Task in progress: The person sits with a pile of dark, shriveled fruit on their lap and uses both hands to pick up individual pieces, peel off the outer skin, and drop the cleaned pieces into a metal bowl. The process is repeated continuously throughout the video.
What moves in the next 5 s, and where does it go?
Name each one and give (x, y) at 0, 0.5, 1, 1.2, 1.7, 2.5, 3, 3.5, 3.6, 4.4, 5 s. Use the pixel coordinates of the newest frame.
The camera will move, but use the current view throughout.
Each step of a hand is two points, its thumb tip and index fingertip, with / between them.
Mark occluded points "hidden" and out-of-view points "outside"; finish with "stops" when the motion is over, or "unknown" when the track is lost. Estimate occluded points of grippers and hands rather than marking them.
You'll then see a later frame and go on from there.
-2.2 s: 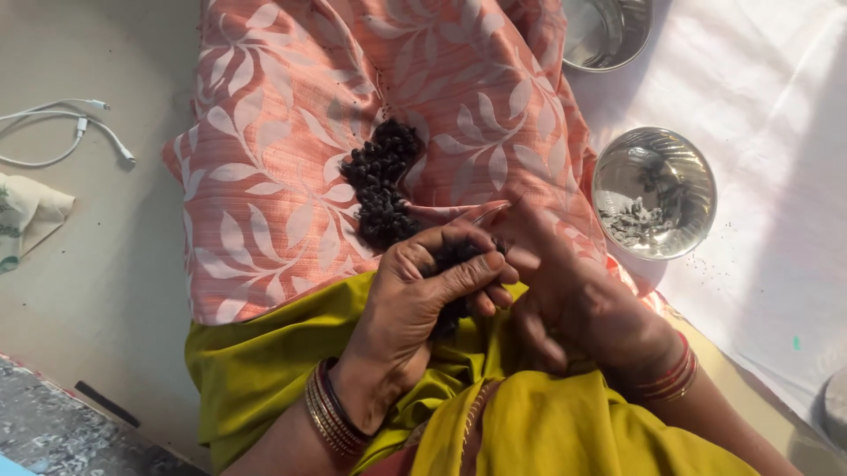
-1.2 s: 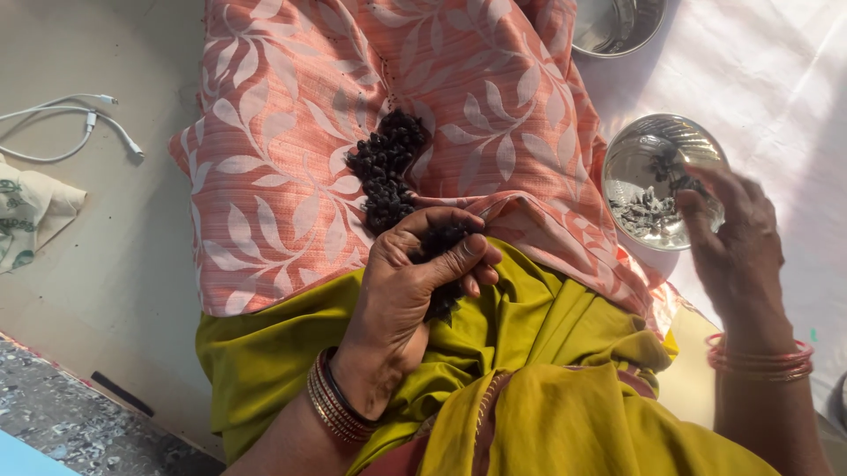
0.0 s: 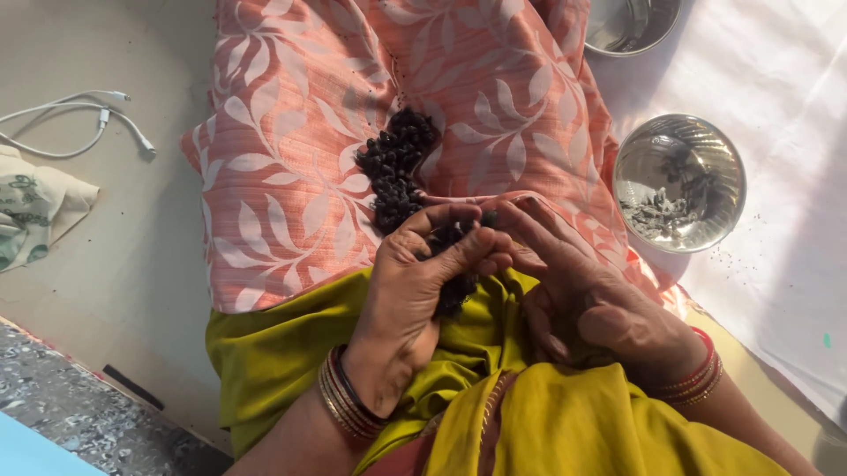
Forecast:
bunch of dark shriveled pieces: (453, 260) (438, 257) (447, 270) (447, 268) (454, 254) (462, 261) (460, 247) (469, 255) (460, 243) (488, 268) (479, 253)
pinch of small dark pieces: hidden hidden hidden hidden (645, 204) (512, 245) hidden hidden hidden hidden hidden
left hand: (479, 230)/(478, 216) (465, 235)/(472, 224) (478, 249)/(485, 246) (481, 254)/(486, 248) (498, 250)/(492, 244) (505, 256)/(507, 245) (498, 241)/(493, 235) (507, 257)/(506, 237) (501, 246)/(497, 231) (524, 273)/(536, 261) (513, 256)/(509, 239)
right hand: (614, 311)/(500, 206) (689, 191)/(645, 206) (694, 207)/(692, 206) (647, 196)/(657, 194) (658, 194)/(647, 191) (544, 266)/(523, 268) (535, 242)/(552, 243) (551, 231)/(551, 243) (539, 251)/(545, 259) (562, 232)/(567, 238) (574, 229)/(581, 238)

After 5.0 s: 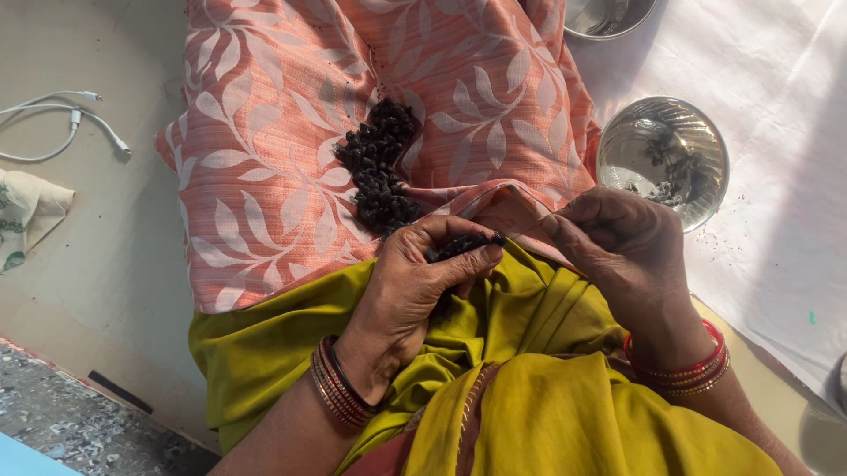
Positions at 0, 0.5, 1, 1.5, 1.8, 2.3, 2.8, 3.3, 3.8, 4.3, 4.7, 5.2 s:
bunch of dark shriveled pieces: (457, 251) (456, 257) (465, 265) (461, 255) (464, 254) (458, 265) (443, 255) (438, 257) (453, 266) (449, 261) stops
left hand: (490, 254)/(487, 237) (492, 246)/(495, 236) (505, 269)/(510, 259) (499, 261)/(505, 236) (498, 259)/(490, 238) (498, 262)/(497, 243) (466, 229)/(475, 213) (461, 232)/(458, 213) (489, 247)/(489, 234) (486, 244)/(483, 233) (474, 237)/(473, 227) (467, 240)/(464, 223)
right hand: (552, 224)/(559, 233) (548, 228)/(553, 233) (525, 247)/(528, 251) (545, 238)/(547, 243) (596, 235)/(554, 230) (740, 262)/(593, 144) (582, 353)/(501, 225) (728, 195)/(680, 219) (609, 229)/(556, 201) (639, 267)/(570, 262) (576, 330)/(495, 230) (677, 187)/(642, 205)

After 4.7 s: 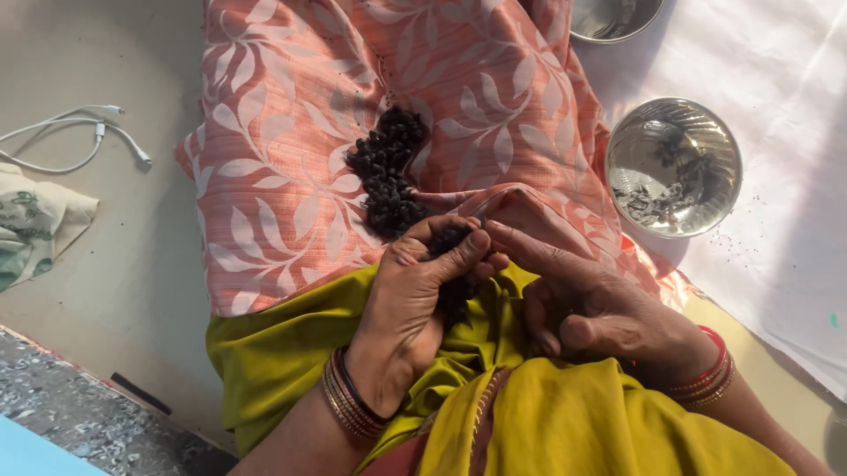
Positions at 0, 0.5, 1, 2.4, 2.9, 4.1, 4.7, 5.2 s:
bunch of dark shriveled pieces: (450, 262) (449, 263) (457, 266) (441, 275) (447, 309) (409, 268) (431, 286) (441, 284)
left hand: (477, 239)/(476, 230) (471, 243)/(467, 226) (491, 255)/(490, 241) (478, 252)/(470, 236) (490, 284)/(488, 265) (458, 249)/(459, 225) (478, 268)/(476, 246) (491, 271)/(485, 249)
right hand: (577, 328)/(497, 233) (680, 186)/(645, 205) (632, 213)/(602, 177) (708, 271)/(677, 299) (630, 300)/(566, 239) (676, 237)/(662, 268) (645, 257)/(630, 195) (685, 223)/(621, 222)

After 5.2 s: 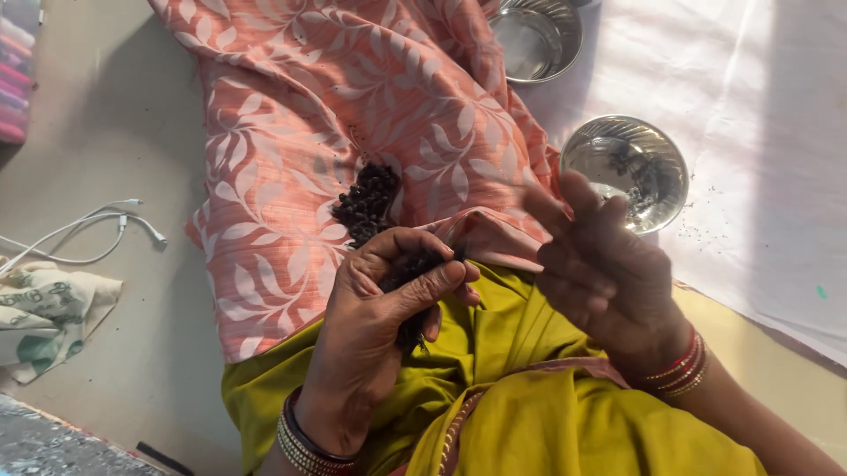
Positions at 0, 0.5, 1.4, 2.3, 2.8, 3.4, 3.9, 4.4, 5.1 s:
bunch of dark shriveled pieces: (410, 288) (422, 282) (439, 288) (462, 294) (478, 321) (461, 313) (450, 292) (457, 290) (455, 297)
pinch of small dark pieces: hidden hidden hidden hidden hidden hidden (546, 232) (504, 278) hidden
left hand: (449, 271)/(444, 254) (462, 271)/(456, 255) (460, 269)/(456, 251) (491, 301)/(491, 288) (508, 332)/(516, 326) (491, 321)/(495, 311) (487, 284)/(483, 281) (497, 291)/(500, 275) (491, 292)/(492, 280)
right hand: (611, 207)/(560, 216) (656, 222)/(501, 179) (518, 238)/(478, 251) (749, 191)/(779, 170) (647, 221)/(649, 213) (609, 209)/(619, 198) (564, 231)/(553, 217) (512, 289)/(502, 260) (532, 259)/(513, 251)

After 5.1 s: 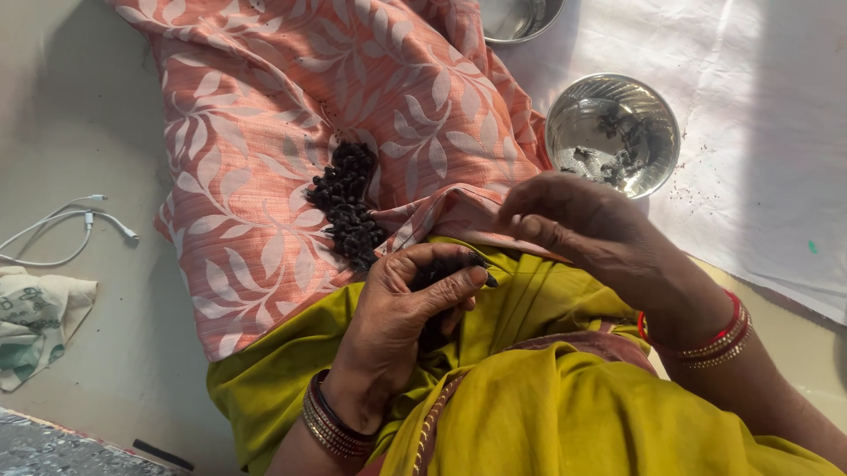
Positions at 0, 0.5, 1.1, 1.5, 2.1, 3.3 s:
bunch of dark shriveled pieces: (437, 284) (425, 268) (431, 268) (427, 265) (447, 276) (424, 273)
left hand: (476, 276)/(476, 262) (460, 249)/(454, 237) (466, 253)/(460, 242) (465, 251)/(458, 243) (482, 275)/(488, 267) (457, 256)/(459, 247)
right hand: (519, 239)/(498, 229) (506, 259)/(506, 262) (487, 271)/(496, 280) (488, 253)/(492, 257) (491, 244)/(491, 253) (536, 245)/(489, 229)

